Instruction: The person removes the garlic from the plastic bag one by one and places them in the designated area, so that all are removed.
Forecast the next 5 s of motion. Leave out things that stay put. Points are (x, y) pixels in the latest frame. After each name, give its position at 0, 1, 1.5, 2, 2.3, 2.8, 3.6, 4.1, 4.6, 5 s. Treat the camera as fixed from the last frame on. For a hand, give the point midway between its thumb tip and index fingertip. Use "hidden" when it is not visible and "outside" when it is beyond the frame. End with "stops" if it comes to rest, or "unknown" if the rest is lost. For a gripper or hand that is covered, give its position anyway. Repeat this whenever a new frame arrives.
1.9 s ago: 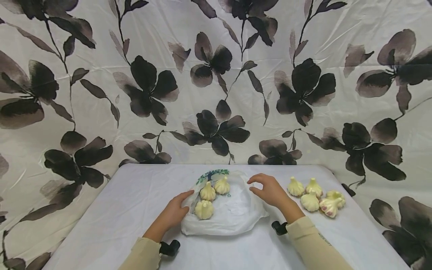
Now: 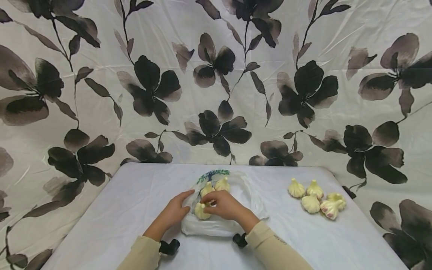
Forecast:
garlic bulb: (202, 211) (204, 212) (212, 210) (223, 203) (230, 200) (246, 197) (273, 197) (288, 200) (299, 205) (311, 209)
right hand: (196, 206) (199, 201) (206, 197) (218, 192) (226, 188) (241, 186) (269, 186) (284, 190) (295, 196) (306, 200)

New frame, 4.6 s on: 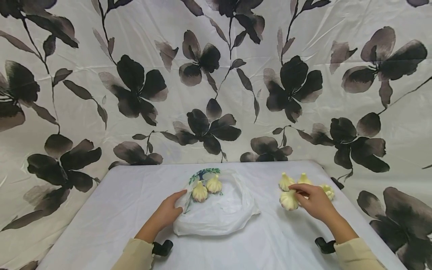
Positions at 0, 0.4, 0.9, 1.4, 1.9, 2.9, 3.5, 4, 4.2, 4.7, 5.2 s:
garlic bulb: (289, 200) (300, 202) (310, 208) (316, 211) (318, 209) (321, 212) stops
right hand: (285, 191) (295, 194) (305, 199) (311, 201) (312, 200) (299, 192) (273, 188) (259, 185) (254, 184) (241, 182) (228, 181)

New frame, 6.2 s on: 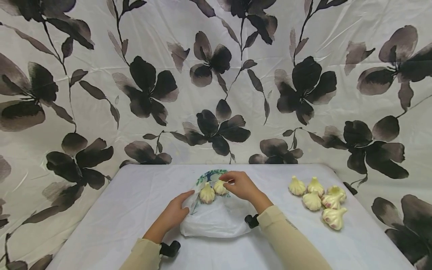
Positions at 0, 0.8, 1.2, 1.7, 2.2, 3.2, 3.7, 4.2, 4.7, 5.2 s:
garlic bulb: (207, 194) (207, 194) (208, 197) (209, 199) (214, 196) (238, 190) (254, 189) (271, 192) (283, 194) (291, 196)
right hand: (215, 181) (202, 183) (200, 185) (201, 189) (207, 186) (231, 179) (248, 178) (266, 181) (278, 184) (285, 186)

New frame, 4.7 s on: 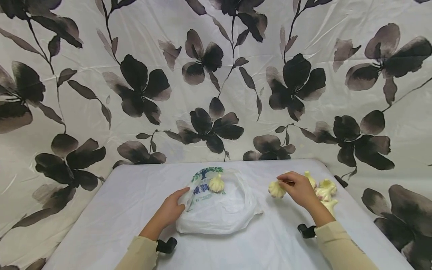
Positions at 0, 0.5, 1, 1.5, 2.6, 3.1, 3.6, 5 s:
garlic bulb: (277, 189) (284, 191) (288, 192) stops
right hand: (271, 180) (278, 181) (282, 182) (282, 181) (273, 177) (255, 174) (240, 172) (207, 175)

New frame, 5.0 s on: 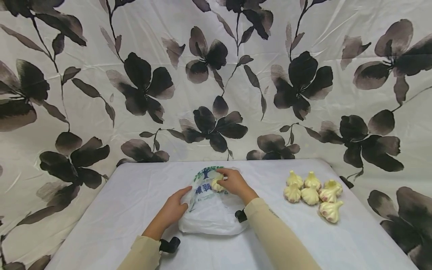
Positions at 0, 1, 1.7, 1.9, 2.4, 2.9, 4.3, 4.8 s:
garlic bulb: (218, 184) (222, 185) (232, 184) (233, 184) (243, 183) (265, 186) (304, 203) hidden
right hand: (210, 175) (218, 174) (228, 174) (230, 174) (241, 174) (263, 178) (298, 196) unknown

